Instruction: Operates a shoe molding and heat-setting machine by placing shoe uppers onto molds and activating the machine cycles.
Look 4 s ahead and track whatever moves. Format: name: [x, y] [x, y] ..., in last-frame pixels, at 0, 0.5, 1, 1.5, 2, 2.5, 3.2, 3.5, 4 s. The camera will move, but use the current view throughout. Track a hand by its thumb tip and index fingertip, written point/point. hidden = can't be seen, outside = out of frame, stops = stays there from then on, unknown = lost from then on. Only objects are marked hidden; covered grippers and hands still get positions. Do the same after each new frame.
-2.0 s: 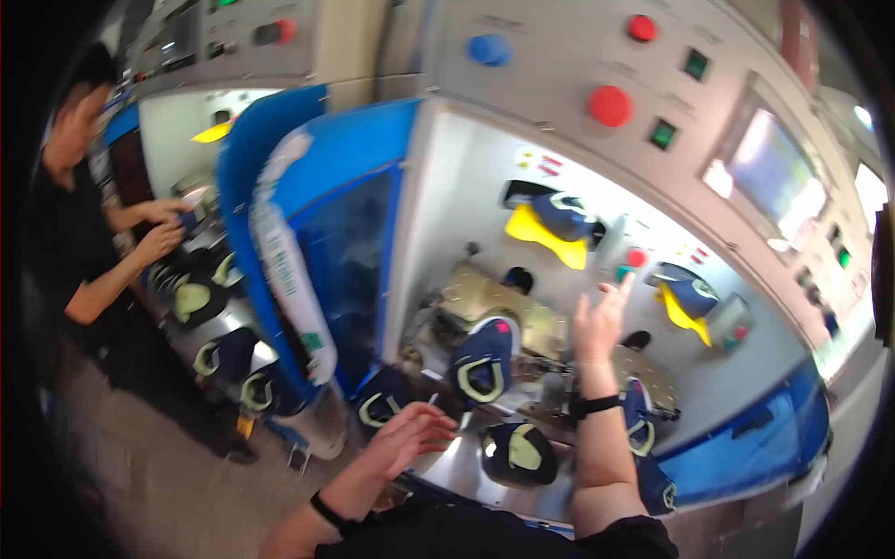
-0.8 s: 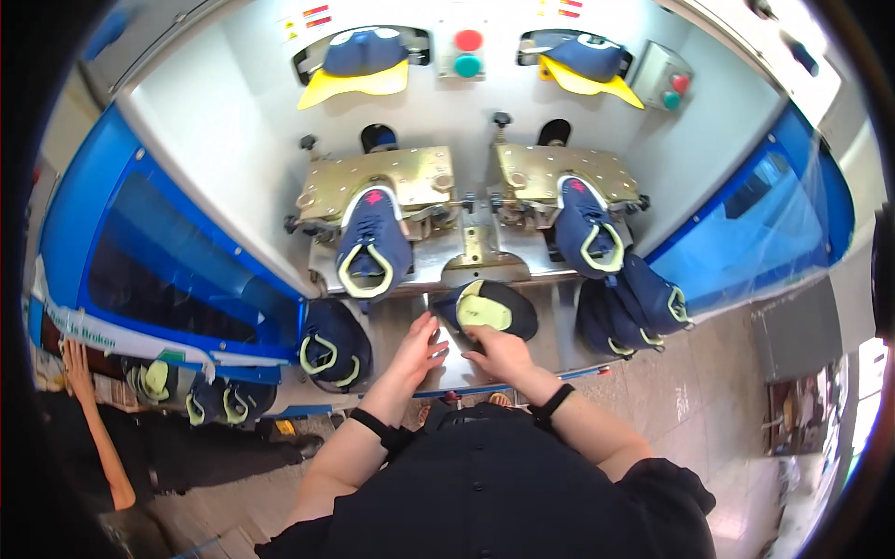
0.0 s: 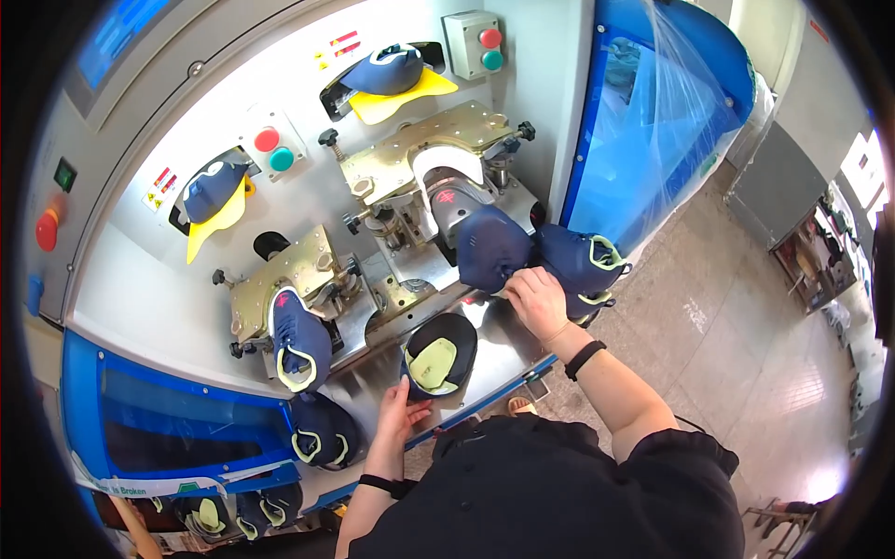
navy shoe upper with green lining: [494, 249] [461, 283] [496, 282] [583, 252] stops
navy shoe upper with green lining: [385, 70] [385, 70] [385, 70] [385, 70] [383, 76] [407, 109] [461, 224] stops
left hand: [402, 376]/[410, 386] [413, 359]/[416, 345] [460, 320]/[473, 295] [467, 335]/[483, 324] [408, 368]/[420, 360] [419, 365]/[432, 362] [469, 258]/[481, 260] [464, 261]/[476, 274] [461, 258]/[474, 277]
right hand: [510, 296]/[509, 280] [504, 298]/[496, 278] [543, 349]/[548, 328] [610, 272]/[618, 252] [413, 88]/[413, 66] [405, 140]/[426, 120] [487, 258]/[493, 238] [471, 258]/[460, 230] [470, 254]/[461, 228]

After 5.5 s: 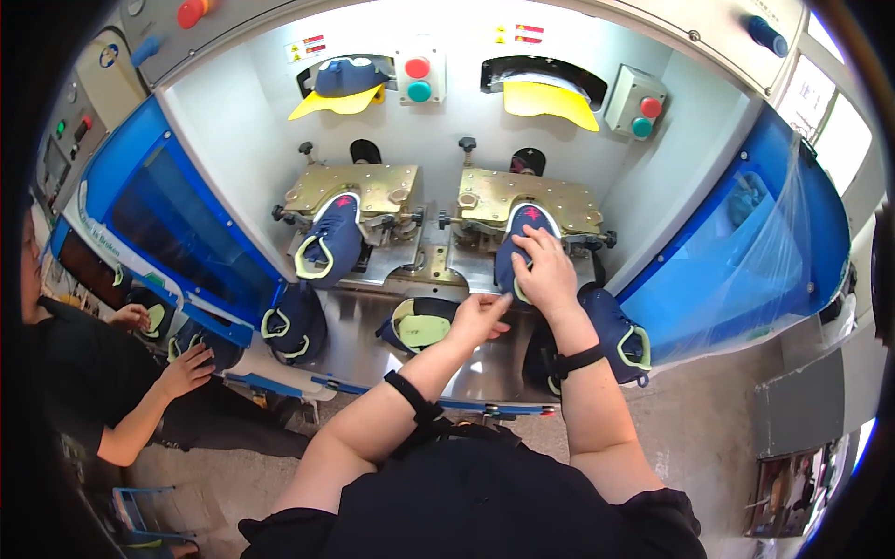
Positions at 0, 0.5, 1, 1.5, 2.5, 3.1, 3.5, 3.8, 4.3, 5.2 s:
navy shoe upper with green lining: [420, 324] [418, 318] [523, 162] [549, 82] stops
left hand: [509, 295]/[502, 305] [417, 346]/[417, 348] [385, 322]/[412, 305] [361, 336]/[379, 328] [310, 271]/[325, 273] [323, 276]/[335, 278] stops
right hand: [517, 256]/[519, 240] [516, 296]/[516, 273] [541, 234]/[553, 226] [610, 122]/[627, 108] [360, 312]/[342, 281] [337, 310]/[331, 280] [338, 312]/[333, 279] stops

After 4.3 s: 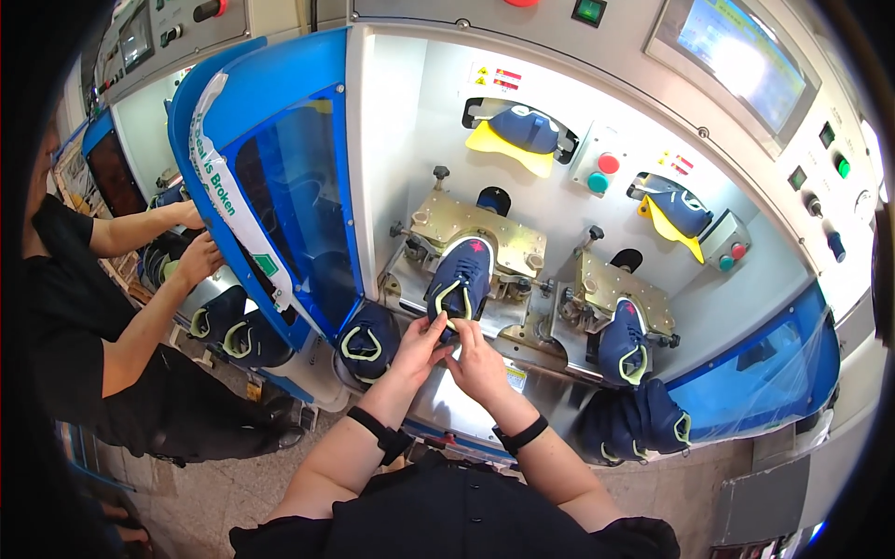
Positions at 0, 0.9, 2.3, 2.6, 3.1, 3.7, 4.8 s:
navy shoe upper with green lining: [459, 285] [460, 284] [362, 339] stops
navy shoe upper with green lining: hidden hidden hidden hidden [162, 275] [171, 267] [146, 260]
left hand: [438, 314]/[439, 318] [441, 314]/[437, 318] [236, 382]/[243, 384] [206, 357]/[214, 347] [200, 298]/[182, 296] [167, 266]/[163, 249] [152, 284]/[151, 268]
right hand: [449, 356]/[456, 321] [452, 358]/[457, 322] [383, 379]/[377, 361] [362, 370]/[358, 349] [368, 366]/[362, 340] [322, 335]/[327, 324] [322, 334]/[327, 324]

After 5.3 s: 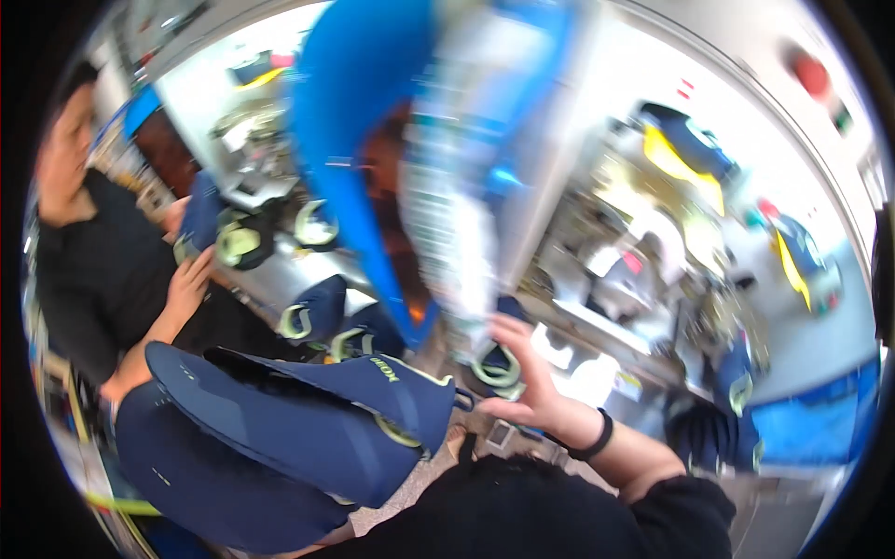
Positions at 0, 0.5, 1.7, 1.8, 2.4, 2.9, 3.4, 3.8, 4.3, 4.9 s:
navy shoe upper with green lining: [688, 140] [688, 140] [688, 140] [688, 140] [632, 319] [629, 293] [630, 292] [630, 291] [626, 288] [623, 301]
navy shoe upper with green lining: [210, 475] [613, 443] [607, 396] [611, 395] [667, 388] [667, 388] [667, 388] [667, 388] [667, 388] [623, 390]
navy shoe upper with green lining: [308, 426] [603, 425] [637, 393] stops
navy shoe upper with green lining: [357, 384] [627, 420] [669, 399] stops
left hand: [298, 405]/[308, 380] [569, 387]/[590, 382] [572, 385]/[572, 380] [573, 383]/[574, 377] [589, 347]/[603, 346] [593, 308]/[597, 322] [592, 303]/[594, 321] [588, 302]/[590, 320] [584, 310]/[583, 325] [585, 310]/[582, 330]
right hand: [483, 403]/[493, 327] [635, 465]/[638, 411] [712, 337]/[727, 313] [729, 235]/[738, 215] [601, 383]/[616, 370] [598, 332]/[623, 295] [597, 324]/[620, 294] [594, 323]/[620, 292] [587, 315]/[624, 282] [599, 416]/[609, 405]

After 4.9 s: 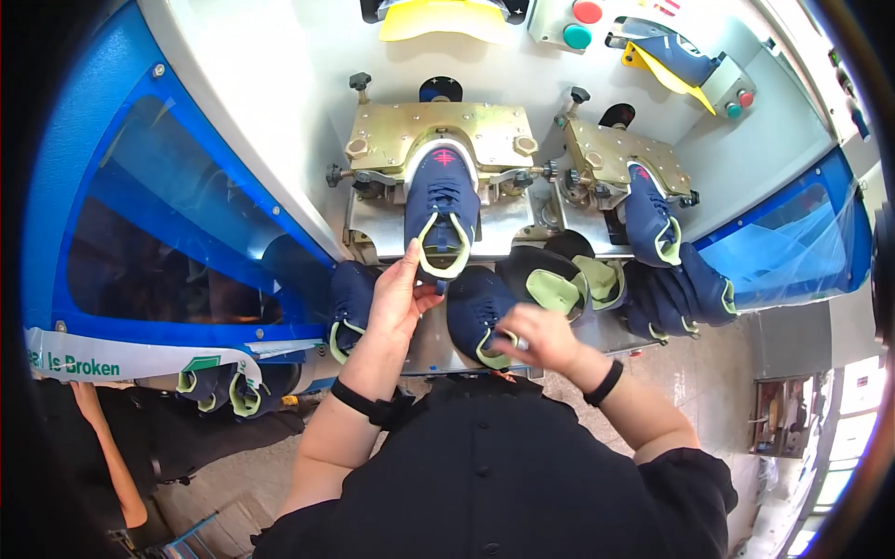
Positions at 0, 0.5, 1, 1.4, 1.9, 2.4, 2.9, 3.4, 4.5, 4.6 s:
navy shoe upper with green lining: [677, 56] [677, 56] [677, 56] [677, 56] [677, 56] [677, 56] [677, 56] [676, 55] [650, 216] [650, 214]
navy shoe upper with green lining: [482, 316] [553, 238] outside stops
left hand: [411, 240]/[430, 258] [414, 241]/[432, 258] [416, 243]/[433, 258] [409, 243]/[426, 257] [384, 255]/[400, 254] [493, 325]/[488, 336] [483, 312]/[484, 332] [503, 332]/[498, 349] [639, 249]/[636, 253] [639, 248]/[637, 253]
right hand: [498, 341]/[503, 325] [590, 338]/[624, 290] [493, 35]/[517, 10] [567, 118]/[573, 92] [595, 356]/[607, 341] [621, 409]/[622, 409] [641, 342]/[650, 340] [695, 61]/[701, 52] [668, 253]/[680, 233] [669, 248]/[682, 225]

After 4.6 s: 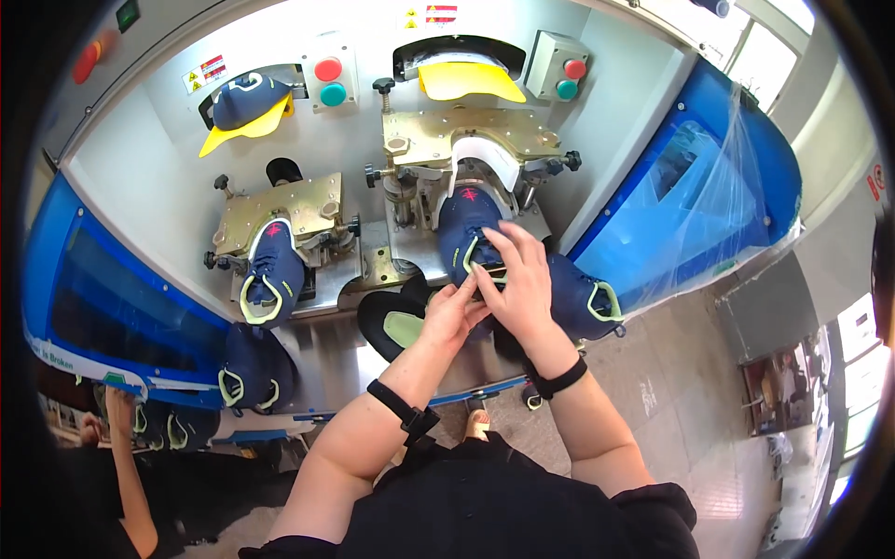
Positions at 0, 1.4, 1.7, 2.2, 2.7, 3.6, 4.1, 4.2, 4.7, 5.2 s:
navy shoe upper with green lining: [394, 324] [394, 324] [394, 324] [398, 324] [397, 315] [469, 59] [469, 59] [469, 59] [469, 59] hidden
left hand: [471, 273]/[477, 278] [470, 267]/[475, 282] [471, 266]/[478, 282] [445, 345]/[425, 343] [431, 388]/[418, 356] [403, 390]/[385, 361] [404, 389]/[385, 359] [405, 388]/[386, 360] [238, 317]/[254, 313] [255, 301]/[266, 301]
right hand: [487, 265]/[496, 237] [466, 248]/[464, 229] [468, 248]/[465, 229] [469, 251]/[465, 229] [433, 377]/[437, 358] [539, 125]/[538, 109] [555, 130]/[542, 115] [546, 135]/[531, 122] [430, 419]/[404, 385] [487, 401]/[471, 373]

